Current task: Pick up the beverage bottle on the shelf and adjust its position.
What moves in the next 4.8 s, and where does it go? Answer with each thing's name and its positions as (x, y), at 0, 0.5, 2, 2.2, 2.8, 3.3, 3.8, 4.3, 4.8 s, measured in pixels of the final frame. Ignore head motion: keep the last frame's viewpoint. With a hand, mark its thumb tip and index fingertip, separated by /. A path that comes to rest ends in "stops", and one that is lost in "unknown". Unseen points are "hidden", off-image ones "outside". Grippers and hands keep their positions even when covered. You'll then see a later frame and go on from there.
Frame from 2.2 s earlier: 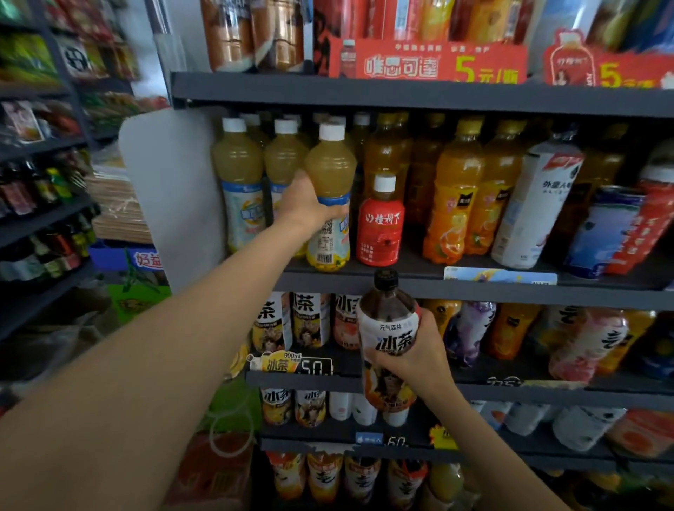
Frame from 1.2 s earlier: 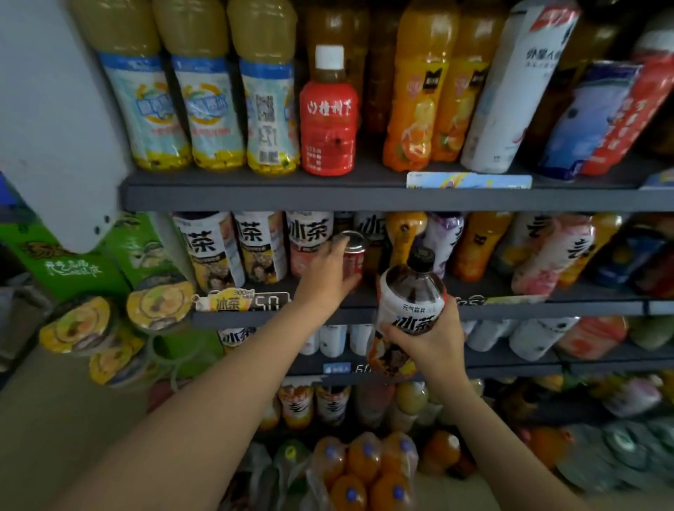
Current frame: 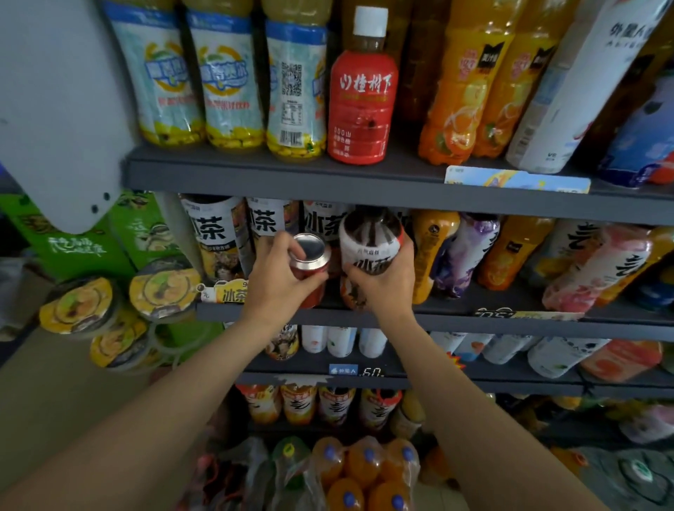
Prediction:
red soda can: (310, 271) (320, 274) hidden hidden outside outside outside outside outside
right hand: (344, 267)/(388, 231) (350, 277)/(384, 265) unknown

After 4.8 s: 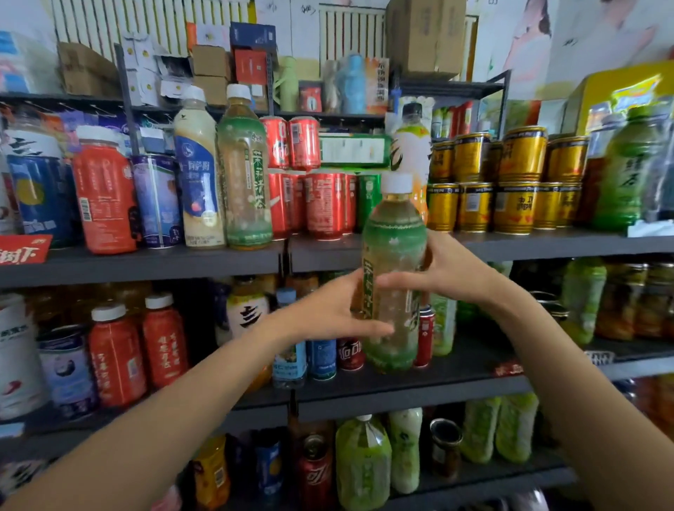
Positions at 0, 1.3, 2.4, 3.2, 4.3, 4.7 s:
green jasmine tea bottle: (393, 276) (391, 317) (371, 306) stops
red cola can with black and white lettering: (351, 351) (351, 351) (349, 336) (345, 170) (292, 196) (300, 192)
left hand: (394, 326)/(399, 268) (350, 327)/(358, 297) (320, 326)/(327, 297) (294, 198)/(298, 172) (287, 223)/(276, 180) (294, 226)/(288, 179)
right hand: (374, 284)/(373, 255) (381, 358)/(393, 359) (333, 349)/(357, 321) (317, 171)/(349, 159) (294, 216)/(313, 227) (332, 214)/(345, 206)

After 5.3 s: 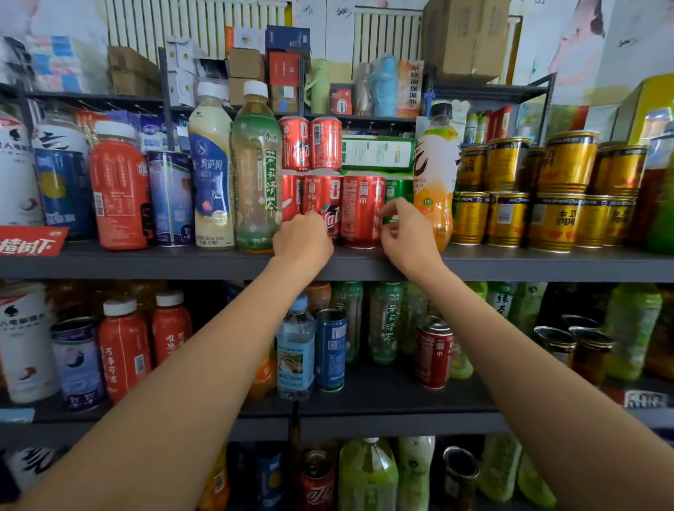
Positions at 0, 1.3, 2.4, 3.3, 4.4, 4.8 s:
red soda can: (434, 353) (390, 218) (335, 134) (347, 137) (350, 136) (358, 135)
left hand: (321, 235)/(310, 224) (390, 252)/(384, 211) (347, 133)/(329, 123) (321, 149)/(319, 132) (342, 145)/(338, 124) (353, 157)/(345, 123)
right hand: (384, 223)/(380, 213) (357, 193)/(407, 140) (339, 131)/(347, 101) (329, 145)/(354, 126) (322, 140)/(346, 133) (337, 146)/(367, 131)

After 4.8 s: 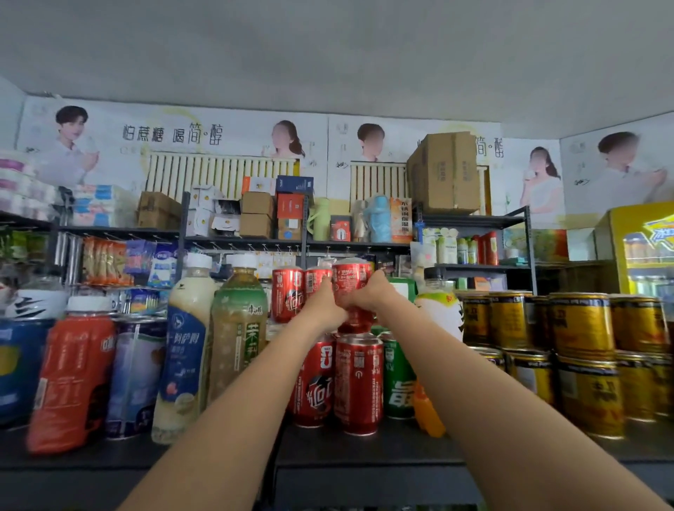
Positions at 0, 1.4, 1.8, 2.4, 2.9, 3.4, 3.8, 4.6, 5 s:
green jasmine tea bottle: (238, 332) (238, 332) (240, 343) (259, 353) outside outside outside stops
left hand: (348, 316)/(340, 280) (266, 320)/(279, 286) (144, 366)/(156, 334) (252, 401)/(233, 354) outside outside outside outside outside
right hand: (331, 304)/(363, 284) (282, 305)/(307, 286) (218, 362)/(278, 332) (220, 425)/(259, 388) outside outside outside outside/(348, 502) outside

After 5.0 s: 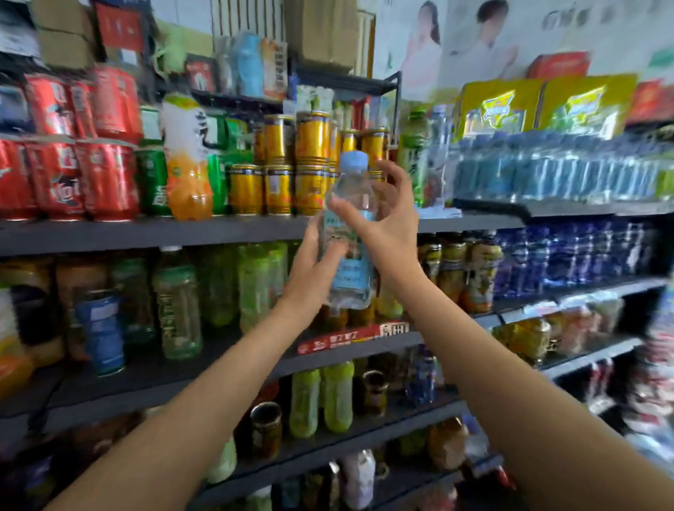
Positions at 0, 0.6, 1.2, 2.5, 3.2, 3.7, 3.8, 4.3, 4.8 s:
water bottle with light blue label: (350, 232) (502, 159) (516, 168) (513, 175) (513, 175) hidden hidden hidden hidden
blue sports drink bottle: hidden hidden (558, 257) (558, 257) (528, 261) stops
left hand: (342, 237)/(334, 201) (508, 163)/(481, 142) (522, 171)/(499, 154) (529, 281)/(525, 269) (515, 275)/(492, 264) (535, 299)/(527, 287) (543, 304)/(535, 291) (551, 389)/(539, 376) (567, 395)/(547, 376)
right hand: (329, 201)/(372, 167) (518, 174)/(519, 159) (518, 196)/(523, 178) (542, 288)/(535, 292) (524, 278)/(527, 269) (552, 283)/(551, 275) (562, 285)/(558, 279) (577, 373)/(573, 375) (588, 386)/(582, 389)

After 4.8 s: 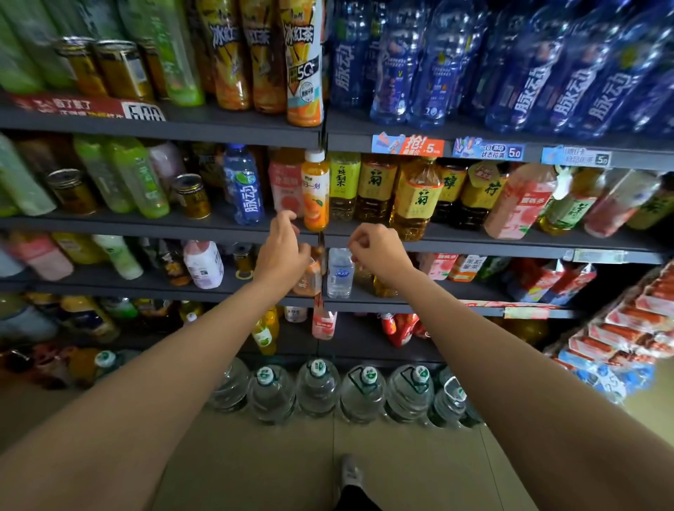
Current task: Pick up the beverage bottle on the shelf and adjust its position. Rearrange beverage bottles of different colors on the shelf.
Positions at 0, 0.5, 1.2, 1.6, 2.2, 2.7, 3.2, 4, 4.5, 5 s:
orange juice bottle with white cap: (315, 191) (315, 191) (315, 191) (354, 235) (579, 235) (626, 218) (601, 209) (597, 205) stops
left hand: (302, 240)/(294, 213) (234, 218)/(219, 183) (266, 204)/(264, 169) (330, 242)/(323, 199) (573, 254)/(560, 227) (626, 234)/(605, 210) (608, 233)/(595, 203) (615, 242)/(596, 205) (592, 243)/(577, 212) (597, 235)/(572, 210)
right hand: (354, 243)/(350, 246) (311, 217)/(317, 202) (301, 178)/(333, 181) (341, 219)/(374, 224) (569, 226)/(594, 231) (626, 213)/(642, 212) (603, 211)/(618, 198) (605, 216)/(609, 216) (593, 225)/(594, 228) (598, 232)/(589, 224)

